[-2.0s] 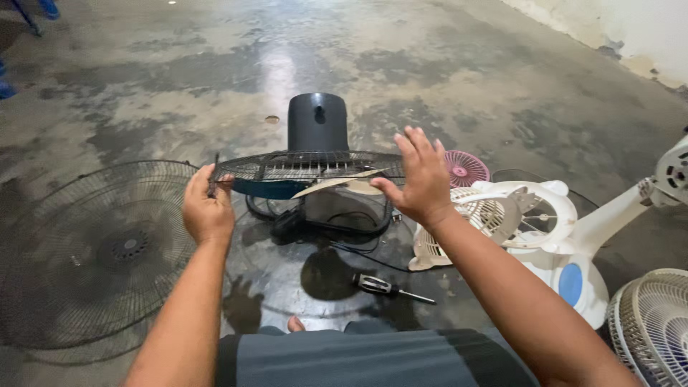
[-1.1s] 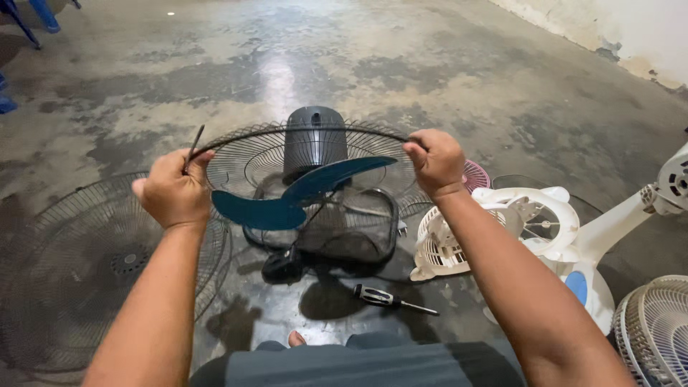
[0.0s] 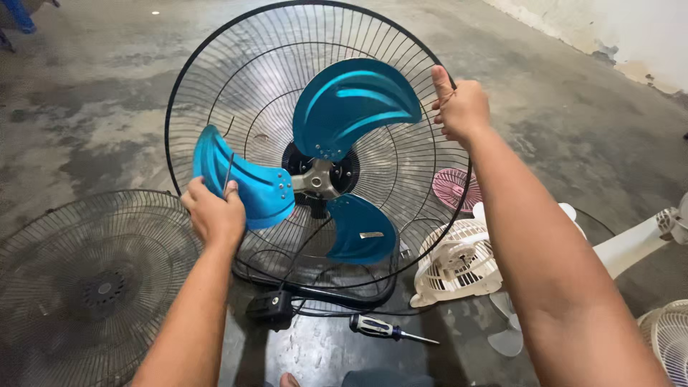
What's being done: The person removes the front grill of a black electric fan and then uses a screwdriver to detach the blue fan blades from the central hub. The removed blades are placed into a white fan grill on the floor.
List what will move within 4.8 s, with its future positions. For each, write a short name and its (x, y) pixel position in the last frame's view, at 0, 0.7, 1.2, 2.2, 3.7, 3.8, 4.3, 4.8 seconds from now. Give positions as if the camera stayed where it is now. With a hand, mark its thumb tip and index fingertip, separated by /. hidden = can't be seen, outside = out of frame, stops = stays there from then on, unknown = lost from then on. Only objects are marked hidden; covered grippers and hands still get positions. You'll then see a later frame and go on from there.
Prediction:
black electric fan with blue blades: (316, 182) (317, 173) (325, 181) (327, 164) (324, 173) stops
yellow and black screwdriver: (226, 186) (218, 190) (222, 198) (226, 184) (227, 205) (228, 207) (261, 195) (345, 210)
left hand: (234, 184)/(197, 178) (236, 185)/(221, 193) (240, 195)/(229, 206) (244, 182)/(227, 198) (248, 207)/(229, 213) (251, 209)/(226, 215) (268, 206)/(253, 189) (349, 223)/(335, 207)
right hand: (432, 65)/(437, 106) (436, 61)/(441, 107) (451, 71)/(449, 110) (469, 128)/(450, 153) (459, 148)/(470, 147) (450, 154)/(473, 145) (397, 178)/(411, 164) (376, 196)/(382, 179)

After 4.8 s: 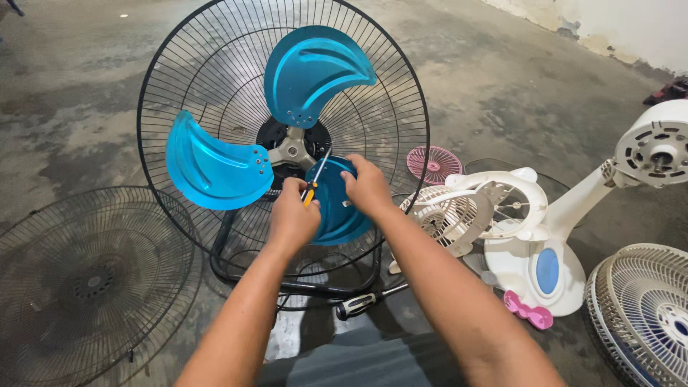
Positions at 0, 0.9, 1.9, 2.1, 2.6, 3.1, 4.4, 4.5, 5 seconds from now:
yellow and black screwdriver: (312, 187) (298, 194) (298, 192) (299, 192) (306, 187) (304, 190) (305, 185) stops
left hand: (317, 199)/(303, 185) (296, 203)/(295, 192) (295, 199)/(296, 189) (296, 201)/(296, 190) (301, 201)/(299, 200) (305, 193)/(291, 194) (304, 190)/(297, 194) (307, 187)/(300, 191) (307, 194)/(302, 193)

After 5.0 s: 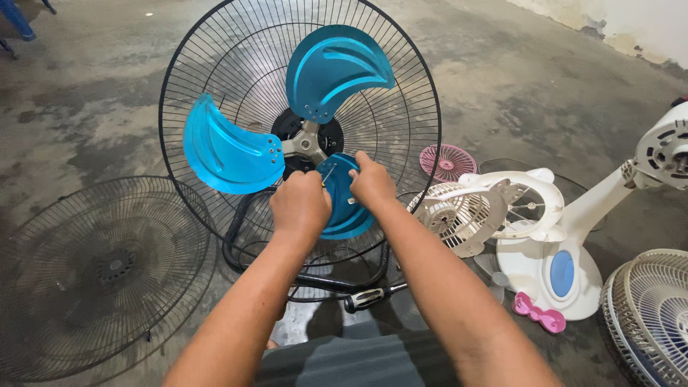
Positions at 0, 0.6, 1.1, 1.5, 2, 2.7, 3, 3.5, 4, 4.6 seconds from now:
left hand: (321, 189)/(316, 189) (321, 191)/(310, 181) (319, 194)/(307, 184) (318, 195)/(307, 175) (311, 191)/(304, 173) (319, 187)/(303, 184) stops
right hand: (351, 173)/(358, 165) (352, 172)/(359, 165) (352, 172)/(359, 164) (353, 172)/(360, 164) (353, 174)/(361, 165) (352, 173)/(360, 165) (353, 173)/(361, 165) (352, 172)/(360, 165) (346, 173)/(341, 158) (342, 172)/(340, 164)

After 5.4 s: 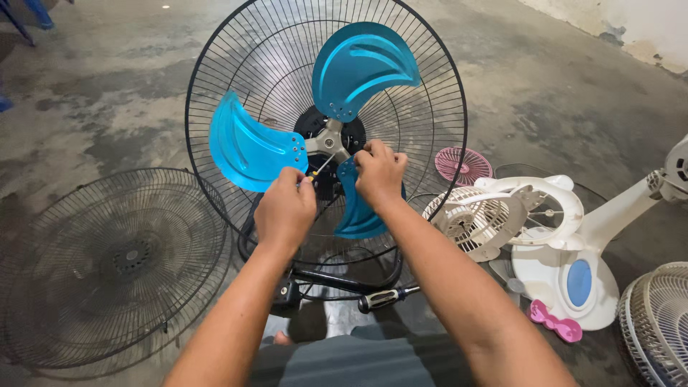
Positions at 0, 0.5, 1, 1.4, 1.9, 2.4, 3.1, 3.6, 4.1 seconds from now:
black electric fan with blue blades: (329, 143) (327, 143) (328, 141) (327, 141) (327, 141) (322, 131) (318, 120) (320, 109) (320, 107)
yellow and black screwdriver: (314, 175) (310, 183) (308, 188) (301, 197) (248, 221) (242, 216) (238, 205) (243, 195) (246, 190)
left hand: (307, 180)/(300, 181) (304, 186)/(299, 186) (303, 195)/(293, 185) (299, 210)/(295, 196) (265, 220)/(250, 225) (258, 221)/(242, 216) (255, 210)/(245, 210) (259, 200)/(249, 200) (261, 195)/(249, 191)
right hand: (360, 169)/(355, 163) (356, 170)/(356, 166) (357, 169)/(355, 165) (359, 180)/(361, 152) (360, 199)/(392, 162) (357, 187)/(390, 147) (353, 176)/(384, 132) (353, 164)/(385, 119) (353, 159)/(380, 115)

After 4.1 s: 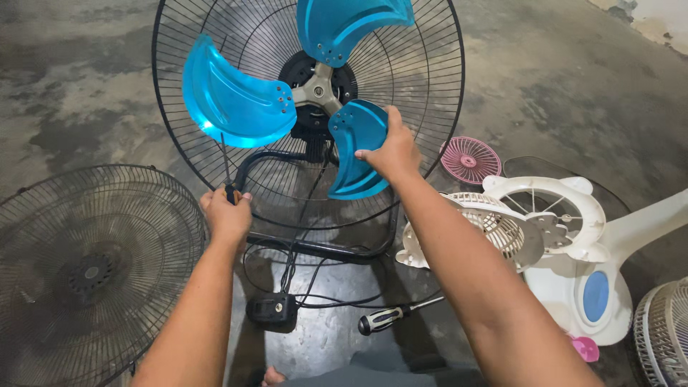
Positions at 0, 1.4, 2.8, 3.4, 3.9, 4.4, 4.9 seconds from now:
yellow and black screwdriver: (230, 190) (311, 267) (332, 269) (329, 274) (328, 272) stops
left hand: (248, 196)/(234, 190) (308, 276)/(302, 263) (325, 278)/(324, 266) (322, 283)/(322, 271) (320, 281)/(320, 272) (324, 282)/(323, 269) (326, 282)/(324, 269)
right hand: (358, 158)/(391, 107) (386, 243)/(384, 239) (389, 268)/(390, 263) (391, 268)/(389, 267) (388, 270)/(390, 267) (390, 272)/(391, 269) (360, 274)/(357, 273)

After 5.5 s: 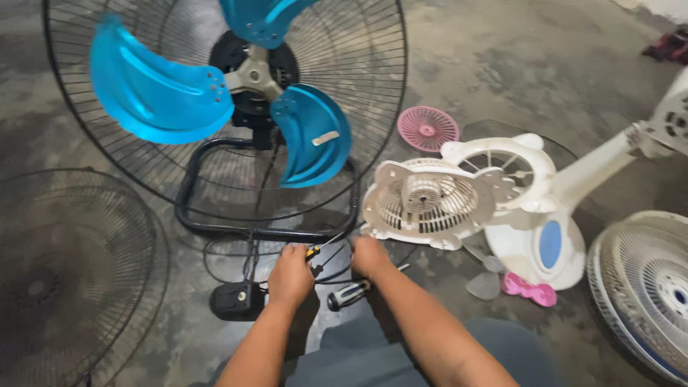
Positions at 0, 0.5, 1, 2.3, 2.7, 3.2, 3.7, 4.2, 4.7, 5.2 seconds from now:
black electric fan with blue blades: (255, 76) (255, 76) (255, 76) (255, 76) (255, 76) (255, 76) (255, 76) (273, 88) (266, 93) (275, 104)
yellow and black screwdriver: (314, 252) (400, 238) (484, 247) (495, 253) (484, 236) (393, 221) (298, 208) (274, 172) (274, 164) (273, 175)
left hand: (309, 262)/(306, 251) (397, 250)/(391, 238) (480, 258)/(474, 246) (493, 264)/(484, 255) (479, 251)/(477, 235) (392, 236)/(386, 222) (300, 218)/(291, 204) (275, 174)/(265, 165) (275, 172)/(269, 164) (274, 177)/(267, 168)
right hand: (355, 253)/(354, 250) (450, 241)/(445, 237) (516, 261)/(513, 258) (526, 263)/(536, 252) (494, 236)/(506, 227) (414, 213)/(416, 210) (342, 168)/(350, 148) (318, 126)/(327, 90) (329, 132)/(308, 100) (339, 143)/(317, 109)

